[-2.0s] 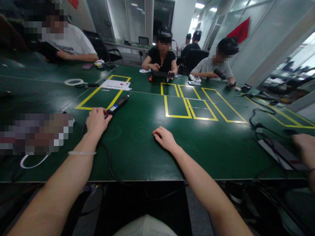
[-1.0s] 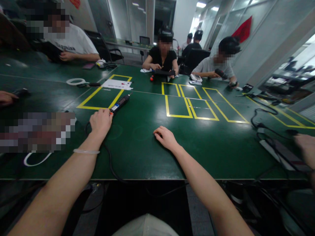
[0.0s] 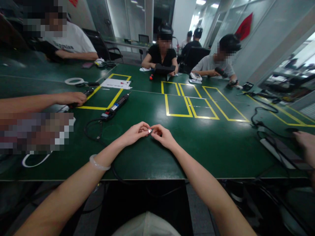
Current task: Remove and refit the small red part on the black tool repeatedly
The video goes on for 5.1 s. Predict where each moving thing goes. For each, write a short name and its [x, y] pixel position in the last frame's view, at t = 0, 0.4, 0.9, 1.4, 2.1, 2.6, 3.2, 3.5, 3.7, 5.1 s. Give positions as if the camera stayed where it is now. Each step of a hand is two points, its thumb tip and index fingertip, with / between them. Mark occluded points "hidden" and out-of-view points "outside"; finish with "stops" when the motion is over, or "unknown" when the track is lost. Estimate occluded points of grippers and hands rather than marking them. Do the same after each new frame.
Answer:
black corded electric screwdriver: [116, 106] [116, 106] [116, 106] [115, 106] [124, 110] [146, 119] [155, 124] [155, 124] [155, 124] [143, 117]
left hand: [150, 133]/[150, 129] [149, 134]/[152, 130] [142, 125]/[141, 120] [114, 115]/[105, 114] [122, 120]/[116, 114] [140, 129]/[137, 122] [149, 135]/[147, 126] [149, 135]/[147, 127] [149, 135]/[147, 127] [137, 126]/[132, 121]

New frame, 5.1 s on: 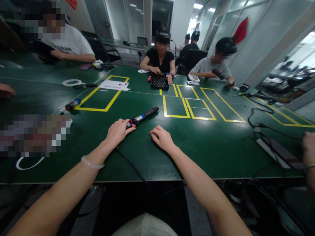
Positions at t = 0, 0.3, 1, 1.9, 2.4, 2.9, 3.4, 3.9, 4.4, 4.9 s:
black corded electric screwdriver: [140, 118] [121, 111] [112, 109] [112, 108] [112, 108] [112, 108] [112, 108] [112, 108] [116, 110] [132, 115]
left hand: [135, 128]/[130, 122] [119, 120]/[111, 117] [110, 118]/[106, 114] [148, 136]/[149, 133] [150, 136]/[150, 133] [148, 137]/[147, 134] [128, 119]/[127, 116] [112, 117]/[105, 116] [115, 119]/[108, 117] [129, 125]/[125, 119]

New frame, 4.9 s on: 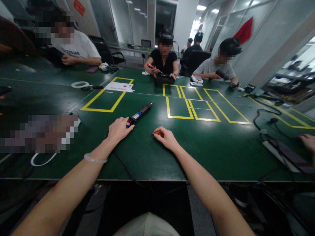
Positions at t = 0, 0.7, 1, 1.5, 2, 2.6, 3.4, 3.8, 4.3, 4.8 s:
black corded electric screwdriver: [137, 115] [153, 124] [154, 125] [153, 125] [153, 125] [154, 126] [154, 125] [154, 125] [148, 121] [120, 110]
left hand: [134, 125]/[129, 120] [147, 134]/[145, 126] [148, 136]/[146, 126] [149, 136]/[147, 126] [148, 136]/[147, 126] [149, 137]/[148, 126] [148, 136]/[148, 127] [149, 135]/[143, 132] [143, 131]/[136, 127] [120, 117]/[110, 117]
right hand: [154, 135]/[154, 133] [154, 135]/[155, 134] [155, 135]/[156, 132] [155, 135]/[156, 132] [156, 135]/[158, 133] [151, 137]/[151, 136] [149, 136]/[148, 136] [152, 136]/[150, 136] [155, 134]/[154, 135] [156, 134]/[154, 136]

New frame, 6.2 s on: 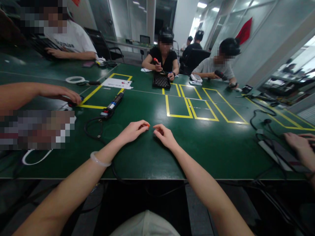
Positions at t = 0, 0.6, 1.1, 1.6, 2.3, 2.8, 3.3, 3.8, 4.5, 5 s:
small red part: [148, 126] [152, 133] stops
left hand: [148, 128]/[149, 127] [153, 134]/[152, 131] [153, 137]/[152, 131] [153, 137]/[153, 132] [152, 135]/[152, 134] [152, 134]/[151, 132] [153, 134]/[151, 132] [153, 133]/[151, 132] [153, 134]/[151, 133] [139, 121]/[137, 120]

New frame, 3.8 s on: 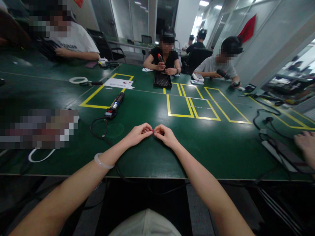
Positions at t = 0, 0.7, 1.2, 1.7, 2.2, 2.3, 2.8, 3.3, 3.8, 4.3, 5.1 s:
black corded electric screwdriver: [116, 105] [116, 105] [116, 105] [114, 105] [117, 107] [122, 109] [149, 119] [156, 121] stops
left hand: [153, 132]/[152, 131] [154, 133]/[152, 132] [140, 120]/[139, 120] [118, 116]/[110, 114] [120, 116]/[111, 114] [123, 118]/[115, 115] [146, 129]/[141, 124] [151, 134]/[147, 126] [152, 132]/[151, 123] [152, 130]/[152, 131] [145, 127]/[147, 125]

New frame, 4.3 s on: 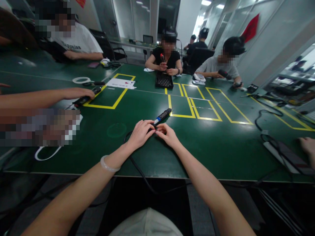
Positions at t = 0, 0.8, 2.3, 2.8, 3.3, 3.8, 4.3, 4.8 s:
black corded electric screwdriver: [157, 121] [157, 121] [157, 121] [147, 116] [122, 105] [113, 104] stops
left hand: [154, 130]/[154, 131] [147, 127]/[149, 126] [153, 132]/[146, 128] [143, 126]/[135, 121] [123, 112]/[111, 111] [116, 112]/[104, 108] [113, 110]/[108, 109] [157, 122]/[159, 121]

